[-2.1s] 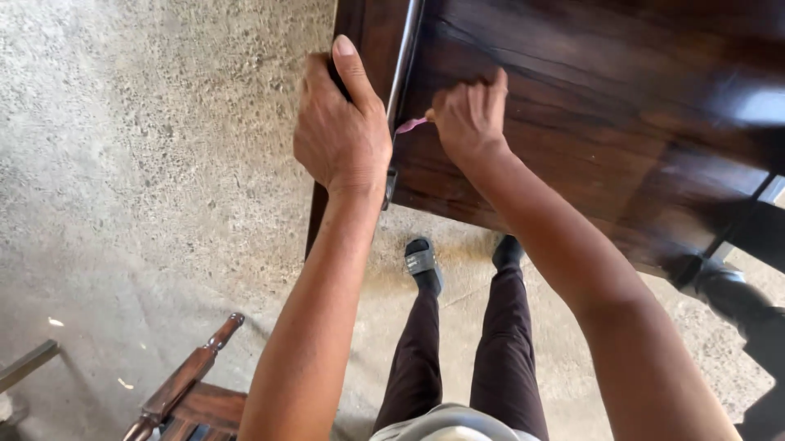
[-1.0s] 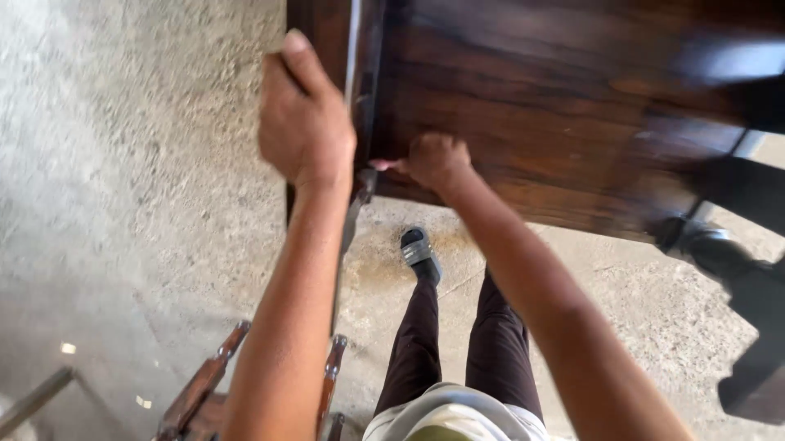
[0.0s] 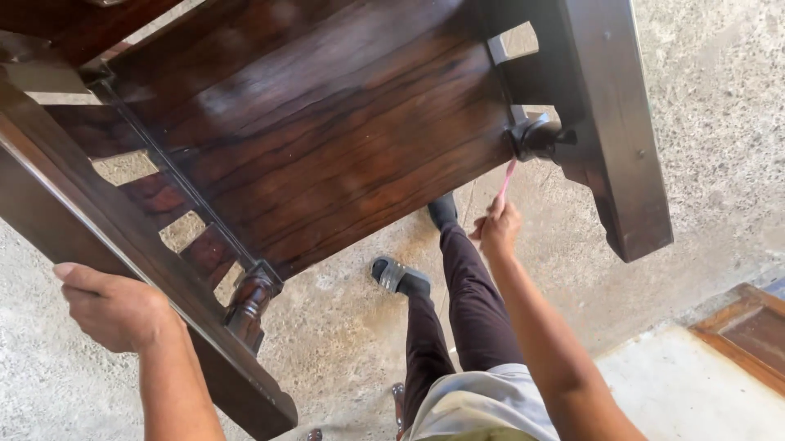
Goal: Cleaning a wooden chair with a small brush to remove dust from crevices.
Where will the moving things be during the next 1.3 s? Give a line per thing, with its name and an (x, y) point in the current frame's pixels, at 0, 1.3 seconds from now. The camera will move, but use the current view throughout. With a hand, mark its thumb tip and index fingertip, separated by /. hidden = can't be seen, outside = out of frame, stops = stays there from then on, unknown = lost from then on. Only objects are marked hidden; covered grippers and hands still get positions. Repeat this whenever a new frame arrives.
pink toothbrush: (504, 186) (440, 221)
right hand: (500, 195)/(487, 208) (437, 234)/(429, 246)

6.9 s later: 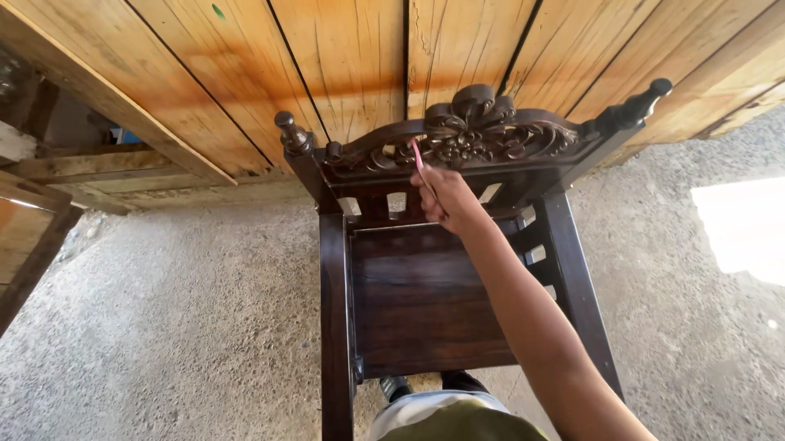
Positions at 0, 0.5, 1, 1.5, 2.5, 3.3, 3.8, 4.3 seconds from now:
pink toothbrush: (421, 167) (427, 177) (431, 187) (412, 192) (412, 193) (408, 195) (410, 208) (411, 176)
right hand: (431, 167)/(420, 183) (431, 191)/(424, 204) (434, 194)/(427, 208) (417, 202)/(407, 217) (417, 190)/(405, 209) (414, 207)/(416, 221) (423, 221)/(432, 230) (432, 175)/(442, 176)

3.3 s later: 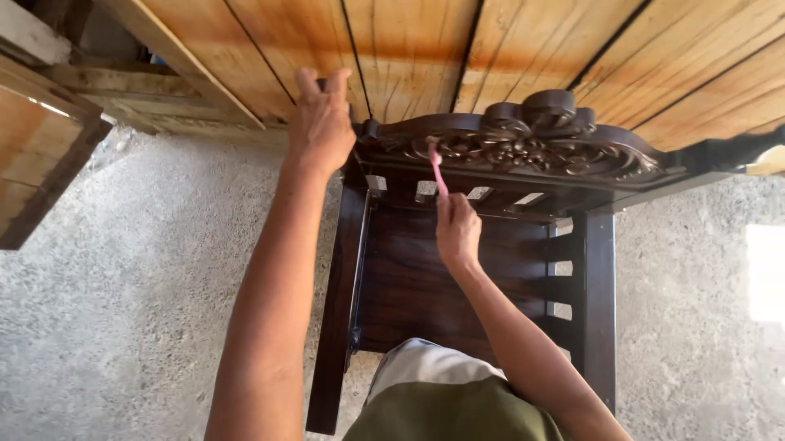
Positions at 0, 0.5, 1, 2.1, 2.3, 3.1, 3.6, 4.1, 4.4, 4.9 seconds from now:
pink toothbrush: (439, 179) (439, 193) (446, 159) (487, 205) (455, 182) (365, 165) (500, 221) (603, 196) (678, 195) (698, 196)
left hand: (336, 108)/(339, 69) (331, 103)/(341, 61) (334, 101)/(341, 61) (340, 111)/(336, 67) (336, 110)/(334, 68) (337, 101)/(339, 68) (350, 112)/(353, 69) (329, 137)/(315, 97) (444, 89)/(424, 63) (469, 94)/(463, 98)
right hand: (443, 194)/(443, 208) (451, 209)/(459, 220) (470, 162)/(482, 164) (497, 219)/(504, 230) (479, 201)/(476, 195) (375, 172)/(383, 186) (506, 241)/(502, 247) (603, 205)/(581, 217) (676, 214)/(645, 228) (693, 216)/(689, 244)

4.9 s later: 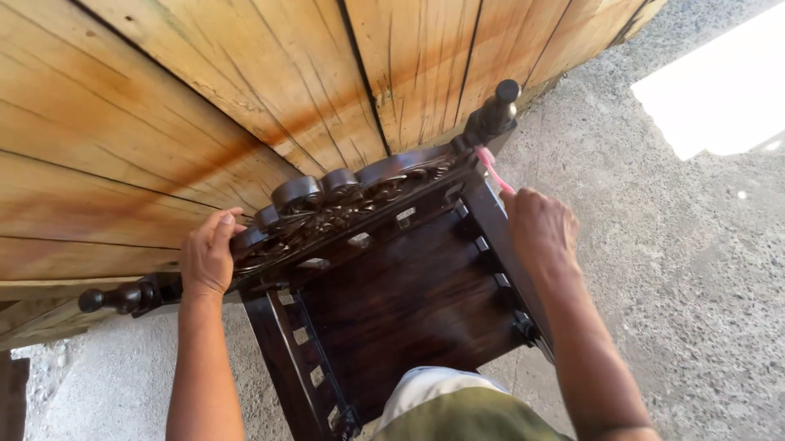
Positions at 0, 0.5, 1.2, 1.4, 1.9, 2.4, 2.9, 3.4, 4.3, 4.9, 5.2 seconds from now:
pink toothbrush: (497, 176) (479, 149) (380, 206) (386, 219) (381, 216) (405, 209) (395, 229) (401, 217) (422, 208) (424, 212) (425, 255)
left hand: (229, 217)/(240, 213) (230, 209)/(240, 208) (228, 212)/(238, 208) (226, 213)/(236, 210) (233, 210)/(243, 208) (236, 210)/(245, 209) (223, 214)/(235, 211) (216, 227)/(230, 222) (217, 234)/(229, 229) (221, 232)/(233, 225) (229, 230)/(241, 224)
right hand: (502, 198)/(520, 220) (487, 181)/(489, 183) (385, 206)/(386, 239) (398, 228)/(406, 259) (385, 216)/(381, 244) (417, 221)/(415, 250) (402, 242)/(398, 260) (412, 224)/(414, 246) (431, 218)/(444, 230) (434, 228)/(440, 231) (429, 271)/(425, 285)

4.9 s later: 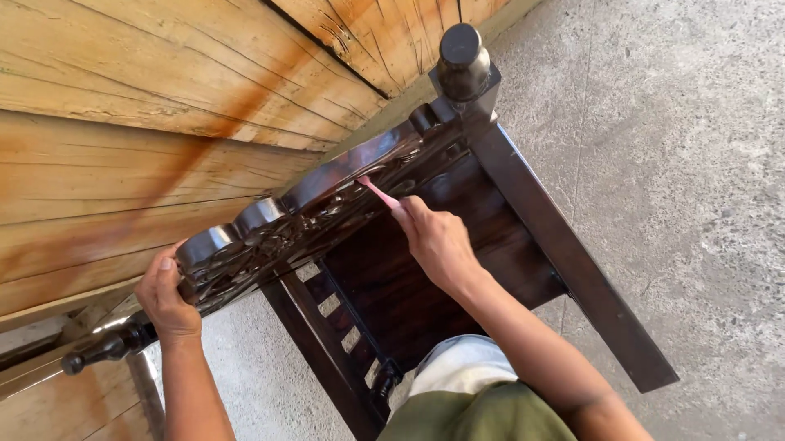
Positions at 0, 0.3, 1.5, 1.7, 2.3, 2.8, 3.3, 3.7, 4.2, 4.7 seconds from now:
pink toothbrush: (385, 197) (405, 239) (385, 203) (383, 210) (344, 234) (305, 237) (300, 208) (241, 205) (247, 200) (266, 190)
left hand: (165, 262)/(187, 244) (170, 259)/(193, 242) (150, 271)/(175, 252) (151, 266)/(174, 249) (138, 258)/(98, 232) (27, 300)/(32, 285) (67, 274)/(69, 282) (61, 260)/(63, 270) (66, 259)/(67, 269) (72, 258)/(71, 265)
right hand: (398, 216)/(409, 217) (411, 258)/(409, 273) (393, 217)/(416, 230) (391, 221)/(396, 229) (354, 260)/(358, 286) (329, 259)/(334, 295) (317, 209)/(329, 202) (259, 209)/(274, 202) (260, 212)/(281, 207) (287, 200)/(319, 201)

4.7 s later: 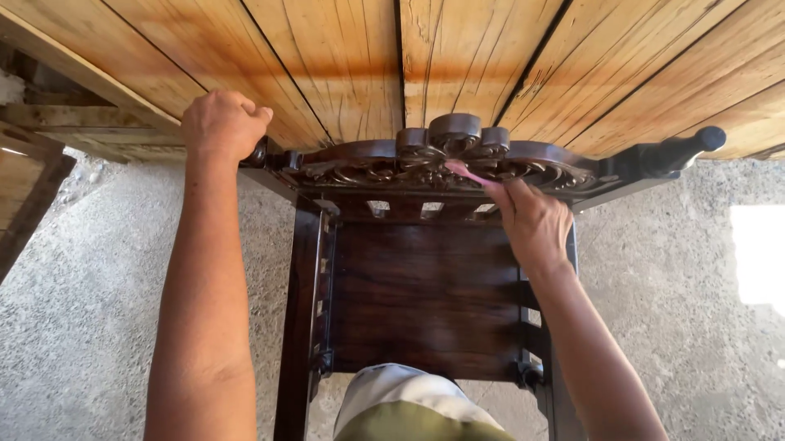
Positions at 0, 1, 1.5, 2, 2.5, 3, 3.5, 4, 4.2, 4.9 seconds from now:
pink toothbrush: (475, 178) (452, 203) (400, 173) (437, 201) (474, 185) (452, 162) (456, 181) (477, 189) (493, 208) (454, 197)
left hand: (269, 114)/(256, 117) (267, 103)/(256, 100) (287, 100)/(279, 97) (284, 97)/(279, 100) (273, 99)/(264, 102) (269, 100)/(263, 102) (271, 102)/(265, 105) (266, 102)/(260, 101) (262, 102)/(258, 101) (271, 102)/(261, 100)
right hand: (488, 195)/(508, 210) (457, 221)/(460, 237) (398, 184)/(388, 196) (449, 222)/(453, 220) (482, 197)/(489, 200) (460, 172)/(464, 180) (467, 194)/(479, 209) (485, 198)/(488, 217) (502, 221)/(505, 234) (456, 221)/(439, 241)

